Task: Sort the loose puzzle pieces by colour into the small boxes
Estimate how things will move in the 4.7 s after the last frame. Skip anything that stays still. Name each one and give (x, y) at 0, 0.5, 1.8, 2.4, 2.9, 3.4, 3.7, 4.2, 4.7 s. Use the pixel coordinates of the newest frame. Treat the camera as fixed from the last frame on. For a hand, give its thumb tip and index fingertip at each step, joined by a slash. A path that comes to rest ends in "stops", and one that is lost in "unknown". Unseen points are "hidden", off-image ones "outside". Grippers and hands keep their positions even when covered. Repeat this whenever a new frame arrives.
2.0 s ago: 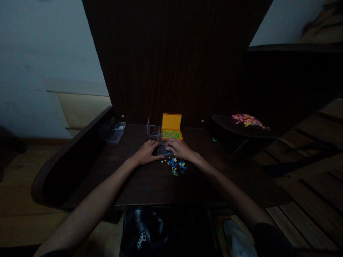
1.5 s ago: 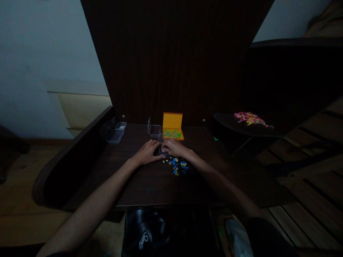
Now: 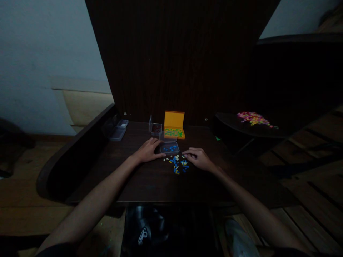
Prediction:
right hand: (186, 155)/(182, 155) (188, 165)/(186, 164) (187, 167)/(185, 168) (187, 168)/(185, 168) (187, 166)/(186, 167) (187, 166)/(184, 166) (188, 166)/(183, 166) (189, 165)/(185, 160) (192, 165)/(187, 160)

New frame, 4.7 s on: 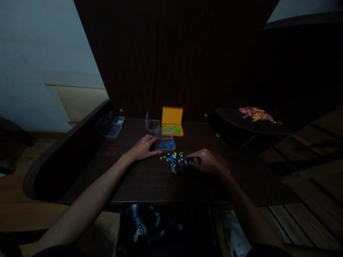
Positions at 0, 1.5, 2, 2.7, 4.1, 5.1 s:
small bunch of blue puzzle pieces: (189, 161) (188, 164) (190, 165) (187, 163) (185, 162) (174, 144)
right hand: (190, 163)/(185, 158) (189, 168)/(187, 168) (192, 169)/(191, 170) (186, 168)/(185, 168) (185, 166)/(185, 165) (174, 146)/(173, 146)

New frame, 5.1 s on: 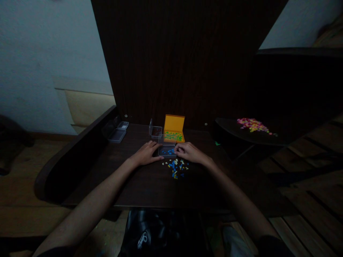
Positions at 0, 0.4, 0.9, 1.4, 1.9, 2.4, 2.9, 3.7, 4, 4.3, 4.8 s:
small bunch of blue puzzle pieces: (176, 151) (165, 149) (196, 158) (190, 151) (170, 148) (178, 145) (188, 160) (179, 151) (174, 149) stops
right hand: (176, 153)/(175, 153) (166, 149)/(164, 150) (196, 164)/(195, 160) (189, 154)/(189, 153) (173, 152)/(170, 152) (177, 146)/(175, 147) (186, 164)/(187, 164) (179, 154)/(178, 155) (175, 152)/(173, 151) stops

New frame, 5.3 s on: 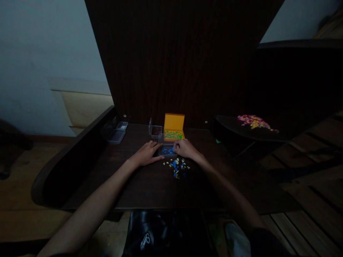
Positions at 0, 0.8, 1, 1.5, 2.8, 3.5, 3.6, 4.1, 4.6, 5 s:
right hand: (175, 150)/(174, 150) (175, 150)/(172, 151) (175, 152)/(172, 152) (178, 152)/(178, 153) (186, 164)/(183, 165) (185, 165)/(181, 165) (184, 165)/(180, 166) (183, 164)/(180, 165) (182, 162)/(180, 165) (183, 165)/(181, 167)

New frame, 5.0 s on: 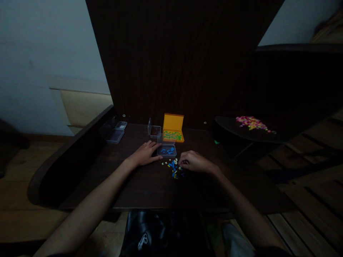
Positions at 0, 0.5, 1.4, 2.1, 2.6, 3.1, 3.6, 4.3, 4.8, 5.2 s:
small bunch of blue puzzle pieces: (181, 164) (180, 161) (165, 147) (165, 148) (164, 148) (165, 148) (165, 149) (166, 148) (167, 151) (167, 151)
right hand: (181, 165)/(179, 167) (179, 162)/(178, 164) (165, 148)/(163, 149) (166, 149)/(163, 151) (164, 151)/(162, 150) (166, 149)/(163, 149) (166, 152)/(163, 152) (166, 149)/(164, 150) (179, 149)/(176, 149) (183, 159)/(180, 160)

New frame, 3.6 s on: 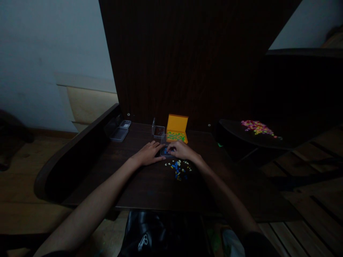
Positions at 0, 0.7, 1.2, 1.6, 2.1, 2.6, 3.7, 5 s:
right hand: (170, 153)/(166, 153) (170, 149)/(167, 151) (182, 150)/(179, 150) (186, 160)/(184, 162) (186, 171)/(184, 171) (184, 169)/(183, 171) (187, 177)/(188, 173) (185, 167)/(184, 170)

